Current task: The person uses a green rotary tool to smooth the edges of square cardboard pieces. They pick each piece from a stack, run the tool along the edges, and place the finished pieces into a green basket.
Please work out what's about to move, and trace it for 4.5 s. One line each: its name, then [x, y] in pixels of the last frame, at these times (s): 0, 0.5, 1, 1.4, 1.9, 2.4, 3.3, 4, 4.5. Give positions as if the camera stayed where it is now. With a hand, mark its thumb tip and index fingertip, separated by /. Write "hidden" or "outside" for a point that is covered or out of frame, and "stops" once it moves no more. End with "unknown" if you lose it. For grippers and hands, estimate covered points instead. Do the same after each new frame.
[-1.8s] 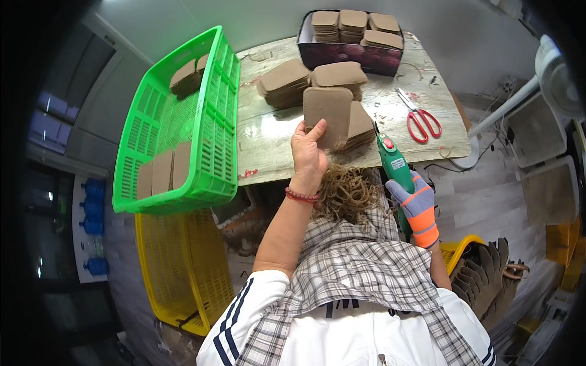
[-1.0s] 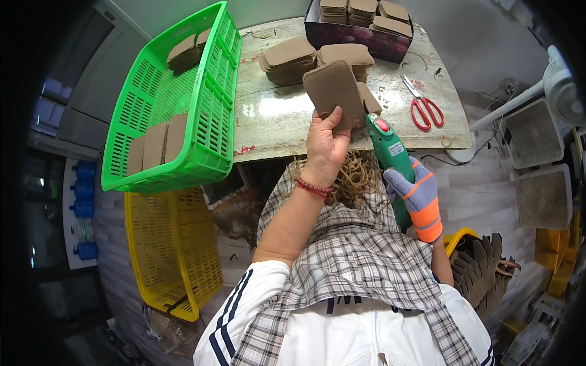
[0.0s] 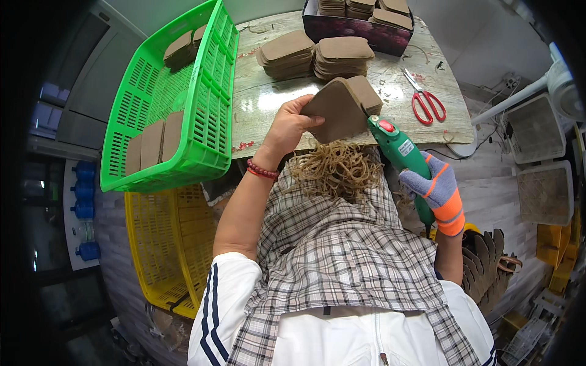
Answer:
green electric cutter: [403, 154] [392, 151] [381, 161] [376, 165] [387, 156] [404, 158] [400, 149] [414, 145] [397, 151]
brown cardboard piece: [335, 112] [331, 135] [306, 132] [320, 151] [283, 118] stops
brown cardboard piece: [364, 91] [364, 91] [364, 91] [364, 91] [364, 91] [364, 91] [346, 76] [357, 104] [342, 129]
left hand: [321, 119]/[327, 100] [320, 139]/[327, 122] [301, 121]/[299, 108] [319, 140]/[323, 114] [272, 116]/[266, 100] [344, 105]/[332, 83] [344, 91]/[336, 79] [344, 119]/[341, 100] [329, 137]/[336, 119]
right hand: [403, 173]/[403, 160] [391, 172]/[394, 161] [384, 181]/[386, 174] [376, 185]/[378, 175] [385, 175]/[386, 163] [399, 172]/[406, 164] [393, 167]/[397, 158] [413, 166]/[414, 159] [395, 174]/[399, 159]

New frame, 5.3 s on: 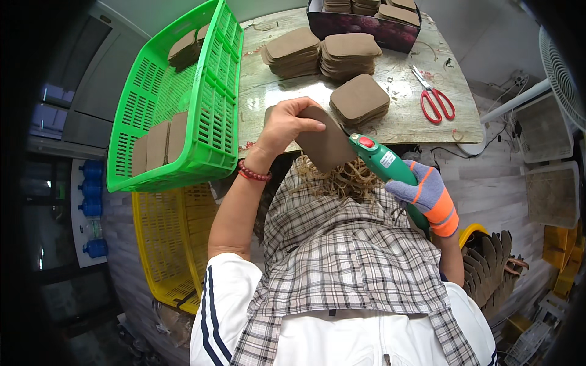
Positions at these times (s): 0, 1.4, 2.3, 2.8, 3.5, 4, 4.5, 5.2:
green electric cutter: [389, 166] [414, 156] [410, 147] [417, 148] [401, 150] [389, 163] [382, 166] [405, 160]
brown cardboard piece: [325, 140] [288, 117] [288, 117] [288, 117] [288, 117] [288, 117] [288, 117] hidden
brown cardboard piece: [359, 96] [365, 92] [354, 88] [356, 107] [343, 134] [310, 130] [323, 162] [299, 122]
left hand: [322, 127]/[322, 115] [354, 103]/[342, 91] [356, 103]/[349, 90] [346, 118]/[345, 103] [329, 137]/[335, 124] [305, 116]/[300, 106] [328, 149]/[332, 131] [311, 91]/[305, 77]
right hand: [388, 185]/[389, 174] [408, 171]/[415, 161] [403, 167]/[407, 158] [412, 171]/[415, 160] [397, 175]/[401, 159] [389, 184]/[391, 172] [380, 187]/[382, 172] [401, 177]/[404, 164]

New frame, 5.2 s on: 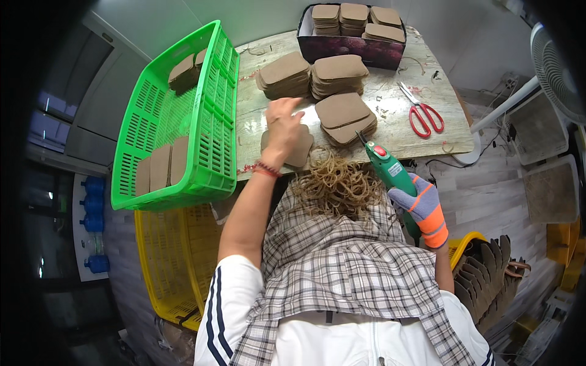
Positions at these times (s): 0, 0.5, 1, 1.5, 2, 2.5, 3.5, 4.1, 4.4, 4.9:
green electric cutter: [394, 176] [401, 172] [397, 169] [407, 160] [399, 172] [388, 172] [378, 183] [373, 184] [389, 175] [401, 176]
brown cardboard piece: [342, 110] [335, 101] [332, 102] [354, 126] [331, 129] [335, 161] [305, 157] [323, 186] [288, 145] [284, 143]
left hand: [303, 115]/[297, 102] [333, 110]/[319, 108] [337, 115]/[327, 103] [357, 140]/[350, 125] [322, 142]/[323, 122] [323, 165]/[329, 148] [303, 146]/[302, 127] [325, 175]/[339, 128] [281, 138]/[281, 121] [347, 132]/[331, 109]
right hand: [390, 193]/[394, 180] [396, 188]/[400, 177] [389, 187]/[395, 177] [401, 180]/[404, 171] [396, 194]/[400, 179] [386, 195]/[389, 180] [378, 204]/[380, 193] [371, 202]/[371, 188] [387, 197]/[388, 183] [397, 191]/[400, 181]

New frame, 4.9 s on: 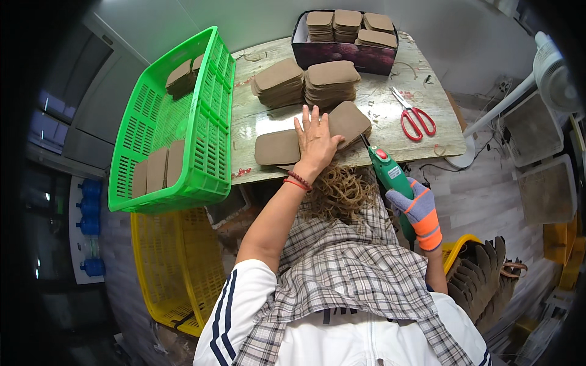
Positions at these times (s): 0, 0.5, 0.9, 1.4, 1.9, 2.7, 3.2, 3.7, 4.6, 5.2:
green electric cutter: [393, 178] [397, 172] [390, 172] [399, 162] [389, 177] [375, 178] [370, 185] [362, 184] [396, 175] [389, 168]
brown cardboard piece: [347, 123] [329, 109] [328, 106] [347, 133] [325, 135] [303, 153] [309, 162] [318, 191] [274, 146] [274, 146]
brown cardboard piece: hidden [359, 123] [359, 123] [359, 123] [359, 123] [359, 123] [359, 123] [359, 123] [349, 122] [323, 104]
left hand: [341, 136]/[325, 113] [335, 120]/[329, 110] [332, 118]/[327, 109] [346, 146]/[344, 134] [313, 144]/[317, 130] [295, 147]/[290, 135] [304, 152]/[304, 142] [315, 171]/[322, 147] [340, 128]/[328, 116] [326, 115]/[317, 103]
right hand: [389, 193]/[393, 184] [391, 188]/[396, 180] [383, 189]/[388, 180] [392, 182]/[396, 174] [386, 198]/[390, 184] [374, 200]/[377, 188] [369, 205]/[371, 192] [361, 203]/[364, 189] [392, 189]/[396, 183] [383, 187]/[387, 177]

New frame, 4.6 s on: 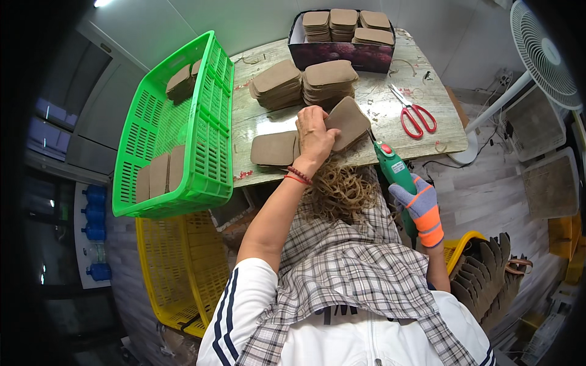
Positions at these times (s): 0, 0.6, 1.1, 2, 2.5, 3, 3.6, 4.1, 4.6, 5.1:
green electric cutter: [396, 173] [388, 167] [394, 163] [380, 175] [373, 179] [367, 185] [373, 177] [390, 177] [396, 172] [388, 169]
brown cardboard piece: [346, 122] [318, 105] [339, 124] [319, 162] [292, 161] [293, 168] [271, 153] [261, 152] stops
brown cardboard piece: hidden [328, 128] [328, 128] [328, 128] [328, 128] [328, 128] [328, 128] [328, 128] [327, 115] [316, 110]
left hand: [339, 128]/[326, 117] [323, 116]/[314, 104] [346, 137]/[337, 120] [312, 169]/[320, 149] [294, 153]/[289, 139] [304, 155]/[303, 143] [272, 145]/[271, 130] [333, 133]/[319, 114] [323, 122]/[313, 119] [326, 118]/[318, 108]
right hand: [392, 188]/[397, 181] [382, 186]/[387, 176] [388, 182]/[392, 177] [378, 197]/[382, 181] [374, 200]/[375, 189] [366, 205]/[368, 194] [370, 198]/[372, 185] [386, 192]/[391, 182] [391, 188]/[396, 181] [381, 186]/[387, 178]

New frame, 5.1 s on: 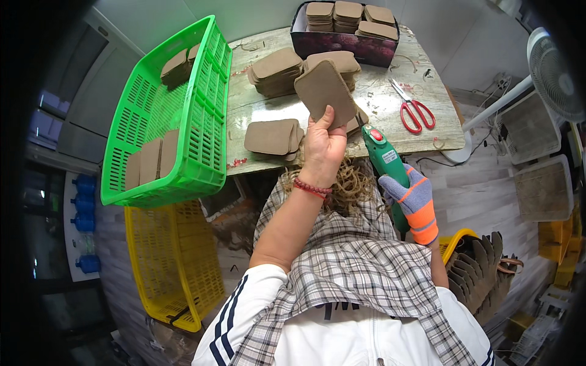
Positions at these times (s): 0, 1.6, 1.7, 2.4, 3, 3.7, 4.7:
green electric cutter: [388, 162] [383, 165] [382, 165] [369, 178] [374, 173] [395, 167] [393, 156]
brown cardboard piece: [325, 95] [322, 150] [318, 149] [309, 153] [274, 135] [266, 135] [266, 135]
brown cardboard piece: [360, 117] [360, 117] [360, 117] [360, 117] [360, 117] [358, 115] [338, 112]
left hand: [327, 107]/[320, 97] [312, 149]/[312, 135] [309, 146]/[308, 133] [307, 139]/[308, 130] [263, 128]/[260, 110] [339, 126]/[328, 115] [346, 124]/[338, 109]
right hand: [381, 178]/[387, 171] [381, 186]/[383, 175] [380, 187]/[383, 176] [368, 196]/[370, 186] [371, 191]/[374, 178] [390, 181]/[395, 174] [388, 174]/[391, 169]

